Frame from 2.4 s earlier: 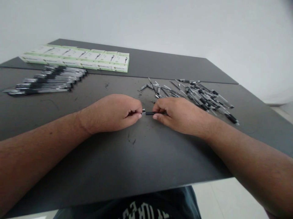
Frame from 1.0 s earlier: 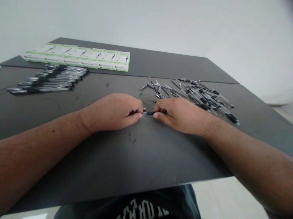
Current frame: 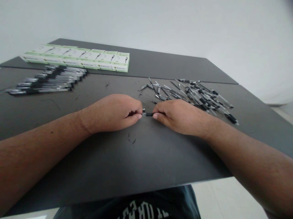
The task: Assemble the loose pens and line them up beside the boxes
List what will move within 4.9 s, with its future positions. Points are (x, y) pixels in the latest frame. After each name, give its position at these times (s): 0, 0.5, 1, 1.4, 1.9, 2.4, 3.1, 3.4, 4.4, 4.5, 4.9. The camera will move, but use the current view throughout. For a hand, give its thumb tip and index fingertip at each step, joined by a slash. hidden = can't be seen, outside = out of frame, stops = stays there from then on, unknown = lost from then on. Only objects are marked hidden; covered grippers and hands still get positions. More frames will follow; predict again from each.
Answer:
clear pen with black grip: (154, 114) (154, 114) (155, 112) (159, 99) (158, 104) (159, 109) (154, 114) (153, 113) stops
left hand: (137, 116)/(136, 118) (137, 116)/(134, 119) (135, 113)/(139, 111) (140, 112)/(147, 109) (135, 112)/(136, 114) (136, 109)/(137, 107) (138, 114)/(139, 114) (140, 112)/(140, 112) (141, 111)/(139, 113) stops
right hand: (153, 115)/(155, 120) (153, 117)/(153, 116) (153, 113)/(153, 116) (158, 101)/(157, 104) (158, 105)/(156, 106) (158, 110)/(157, 112) (153, 115)/(154, 118) (153, 114)/(152, 117) (156, 115)/(154, 114) stops

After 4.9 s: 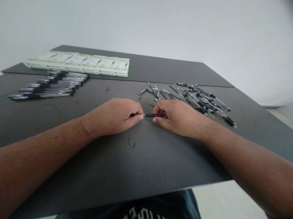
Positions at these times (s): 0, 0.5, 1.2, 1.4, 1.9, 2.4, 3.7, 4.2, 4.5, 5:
right hand: (154, 119)/(153, 117) (152, 117)/(155, 123) stops

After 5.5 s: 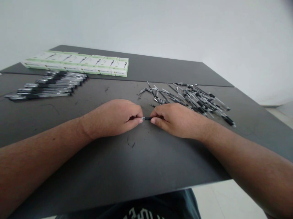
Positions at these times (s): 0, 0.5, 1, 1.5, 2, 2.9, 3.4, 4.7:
left hand: (140, 120)/(137, 122) (140, 120)/(138, 122) (141, 120)/(138, 122) (140, 120)/(138, 122) (140, 120)/(137, 122) (140, 120)/(137, 123) (137, 119)/(141, 118) (139, 119)/(137, 121)

